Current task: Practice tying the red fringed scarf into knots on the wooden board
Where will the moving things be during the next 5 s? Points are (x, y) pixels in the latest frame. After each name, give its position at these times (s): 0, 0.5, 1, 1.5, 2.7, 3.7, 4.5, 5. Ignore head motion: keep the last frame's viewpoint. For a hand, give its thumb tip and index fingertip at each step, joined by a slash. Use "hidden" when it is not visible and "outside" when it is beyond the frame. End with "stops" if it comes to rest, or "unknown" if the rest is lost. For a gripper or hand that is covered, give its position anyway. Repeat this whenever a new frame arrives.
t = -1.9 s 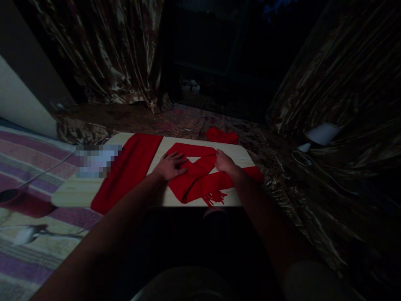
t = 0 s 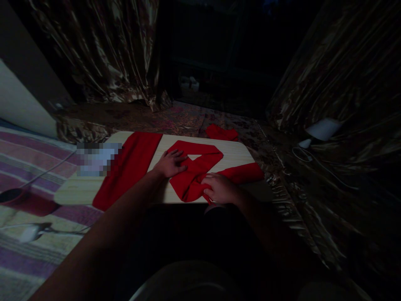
red fringed scarf: (198, 168) (198, 168) (198, 168) (200, 170) (202, 170) (200, 170) (206, 164) (205, 163)
left hand: (187, 167)/(187, 157) (187, 167)/(187, 156) (186, 167)/(187, 157) (186, 167)/(187, 157) (185, 166)/(186, 157) (186, 166)/(187, 156) (201, 183)/(208, 186) unknown
right hand: (204, 190)/(201, 188) (198, 203)/(195, 181) (202, 203)/(201, 187) (248, 181)/(237, 172) (260, 160)/(258, 159) (215, 192)/(214, 181) (207, 200)/(200, 195) (206, 198)/(201, 194)

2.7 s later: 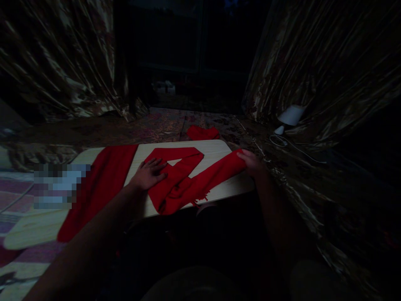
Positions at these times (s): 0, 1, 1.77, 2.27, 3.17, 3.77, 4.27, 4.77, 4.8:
red fringed scarf: (183, 174) (181, 174) (184, 168) (183, 166) (181, 168) (181, 159) (181, 161) stops
left hand: (166, 174)/(166, 164) (166, 174)/(167, 163) (182, 188)/(189, 189) unknown
right hand: (236, 154)/(234, 154) (198, 193)/(196, 183) (189, 204)/(183, 200) (188, 202)/(184, 198) (189, 169)/(188, 166) (176, 171)/(174, 168) (178, 174)/(178, 172) (171, 184)/(170, 172) (170, 184)/(170, 173)

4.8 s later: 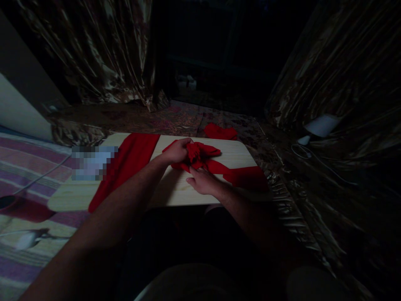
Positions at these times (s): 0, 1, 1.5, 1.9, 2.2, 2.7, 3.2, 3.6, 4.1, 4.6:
left hand: (190, 153)/(192, 149) (189, 178)/(196, 167) (190, 179)/(196, 170) (189, 179)/(196, 171) (188, 179)/(197, 172) (186, 181)/(196, 168) (183, 171)/(191, 163) (185, 170)/(191, 165) (189, 178)/(195, 165) (185, 173)/(190, 159)

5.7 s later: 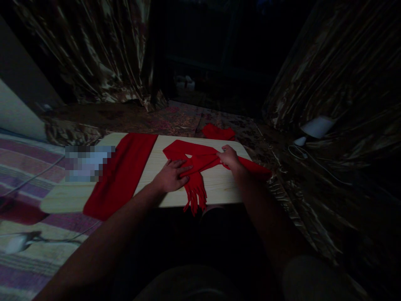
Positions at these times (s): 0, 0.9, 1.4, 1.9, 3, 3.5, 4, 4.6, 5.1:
right hand: (217, 154)/(220, 149) (229, 161)/(226, 159) (231, 160)/(225, 153) (220, 155)/(219, 143) unknown

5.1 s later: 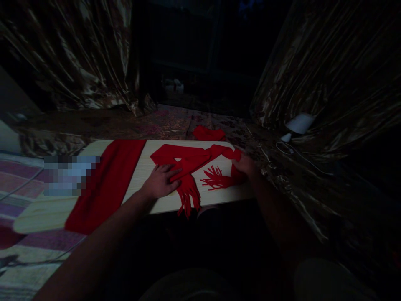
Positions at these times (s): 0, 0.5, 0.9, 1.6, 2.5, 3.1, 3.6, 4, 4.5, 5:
left hand: (178, 181)/(180, 170) (175, 177)/(175, 167) (174, 175)/(171, 165) stops
right hand: (232, 160)/(240, 154) (212, 155)/(221, 149) (213, 159)/(221, 154) (229, 149)/(231, 147) unknown

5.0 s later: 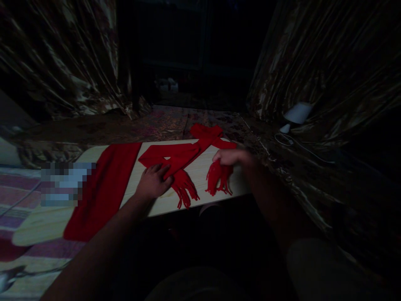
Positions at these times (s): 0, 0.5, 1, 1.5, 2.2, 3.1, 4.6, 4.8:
left hand: (171, 176)/(169, 165) (172, 176)/(169, 165) (171, 176)/(168, 165) (171, 176)/(168, 165) (173, 179)/(173, 166) (176, 181)/(179, 170) (175, 181)/(176, 168) (174, 180)/(175, 168)
right hand: (222, 168)/(217, 171) (219, 160)/(213, 159) (225, 163)/(224, 163) (214, 167)/(215, 158) (225, 158)/(228, 154) (202, 154)/(198, 149) (195, 151)/(194, 150) (182, 157)/(179, 152)

